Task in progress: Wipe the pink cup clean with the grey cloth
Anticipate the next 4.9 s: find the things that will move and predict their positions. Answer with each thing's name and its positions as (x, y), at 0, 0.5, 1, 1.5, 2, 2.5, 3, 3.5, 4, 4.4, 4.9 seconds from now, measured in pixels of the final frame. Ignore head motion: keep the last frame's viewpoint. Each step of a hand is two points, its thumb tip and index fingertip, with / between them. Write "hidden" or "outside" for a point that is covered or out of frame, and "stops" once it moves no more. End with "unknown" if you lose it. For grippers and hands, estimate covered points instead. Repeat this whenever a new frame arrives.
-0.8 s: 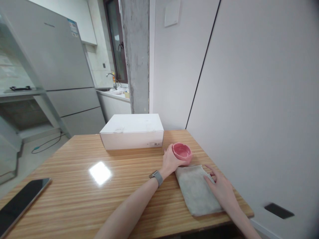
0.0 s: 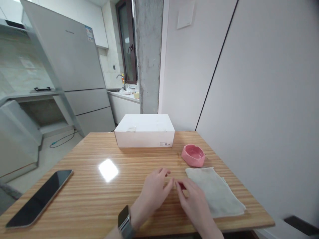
left hand: (171, 177)/(171, 174) (145, 196)/(145, 204) (146, 196)/(145, 205) (146, 196)/(145, 204) (145, 195)/(145, 202) (145, 194)/(145, 202) (146, 195)/(145, 203) (146, 195)/(145, 203) (144, 198)/(146, 204) (184, 179)/(181, 162) unknown
right hand: (179, 184)/(176, 187) (157, 193)/(156, 202) (155, 195)/(156, 205) (155, 194)/(156, 204) (154, 194)/(156, 203) (156, 195)/(156, 203) (156, 194)/(156, 202) (155, 194)/(155, 203) (158, 198)/(156, 205) (159, 200)/(157, 206) (159, 202)/(156, 205)

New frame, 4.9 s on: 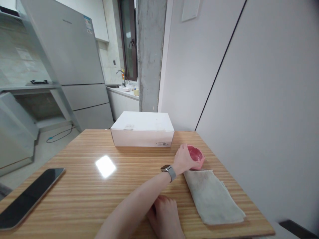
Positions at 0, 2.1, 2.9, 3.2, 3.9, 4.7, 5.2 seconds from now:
grey cloth: (213, 197) (211, 195) (92, 203) (79, 204) stops
right hand: (154, 205)/(151, 209) (198, 202)/(198, 192) (167, 210)/(164, 199) (168, 202)/(165, 201) (155, 197)/(154, 204) stops

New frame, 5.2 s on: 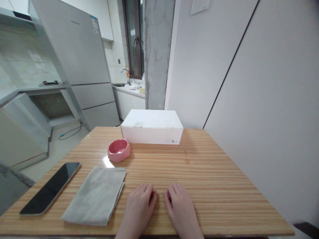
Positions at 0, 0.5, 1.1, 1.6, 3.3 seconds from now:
pink cup: (119, 150) (119, 150) (119, 150) (120, 149) (154, 152)
left hand: (153, 192)/(153, 198) (152, 192)/(153, 198) (148, 177)/(148, 179) (127, 150)/(117, 143) unknown
right hand: (168, 192)/(167, 199) (167, 192)/(167, 199) (165, 192)/(166, 198) (168, 191)/(167, 197) (175, 186)/(159, 188)

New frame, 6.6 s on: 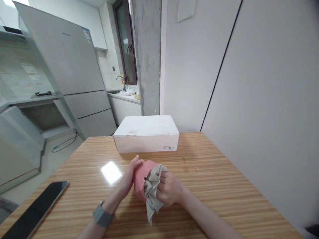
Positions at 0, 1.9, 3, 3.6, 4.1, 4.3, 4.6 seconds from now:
pink cup: (144, 179) (147, 181) (148, 177) (153, 172) (157, 168) (158, 170) (152, 177)
grey cloth: (154, 191) (157, 191) (159, 186) (160, 186) (167, 175) (167, 179) (161, 187)
left hand: (140, 157)/(148, 165) (145, 162)/(152, 166) (150, 165)/(153, 162) unknown
right hand: (152, 195)/(149, 191) (155, 195)/(154, 193) (155, 195)/(154, 190) (158, 193)/(157, 191) (165, 185)/(159, 178) (165, 188)/(160, 182) (157, 196)/(153, 189)

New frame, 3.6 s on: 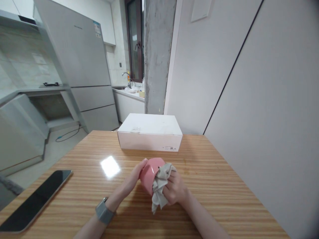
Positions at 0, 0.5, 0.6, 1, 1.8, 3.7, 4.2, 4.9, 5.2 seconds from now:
pink cup: (155, 171) (159, 167) (159, 169) (153, 176) (153, 174) (152, 174) (154, 171) (153, 166) (150, 165)
grey cloth: (160, 185) (168, 175) (167, 178) (161, 186) (160, 184) (160, 184) (161, 182) (164, 165) (177, 154)
right hand: (158, 192)/(157, 189) (165, 184)/(160, 177) (165, 187)/(161, 181) (157, 195)/(153, 187) (156, 193)/(154, 184) (156, 192)/(155, 187) (158, 189)/(157, 186) (168, 167)/(165, 169) (180, 151)/(177, 150)

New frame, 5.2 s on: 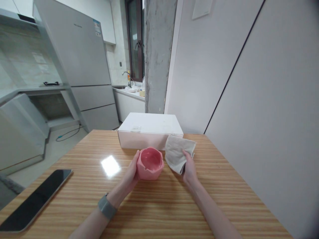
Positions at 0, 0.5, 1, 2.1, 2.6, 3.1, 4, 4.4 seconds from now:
pink cup: (151, 164) (158, 179) (154, 168) (161, 166) (159, 169) (156, 165) (157, 168) (156, 165)
grey cloth: (178, 153) (164, 158) (163, 159) (173, 153) (170, 153) (168, 157) (170, 154) (167, 157)
left hand: (140, 151)/(149, 152) (150, 160)/(158, 165) (147, 153)/(152, 150) (156, 163)/(157, 155) (162, 178)/(155, 154) (163, 173)/(152, 154) (159, 170)/(153, 153) (163, 172)/(149, 152)
right hand: (181, 150)/(178, 149) (167, 157)/(162, 160) (165, 164)/(163, 159) (175, 157)/(172, 152) (173, 152)/(165, 152) (171, 162)/(168, 156) (173, 155)/(167, 152) (169, 164)/(167, 159)

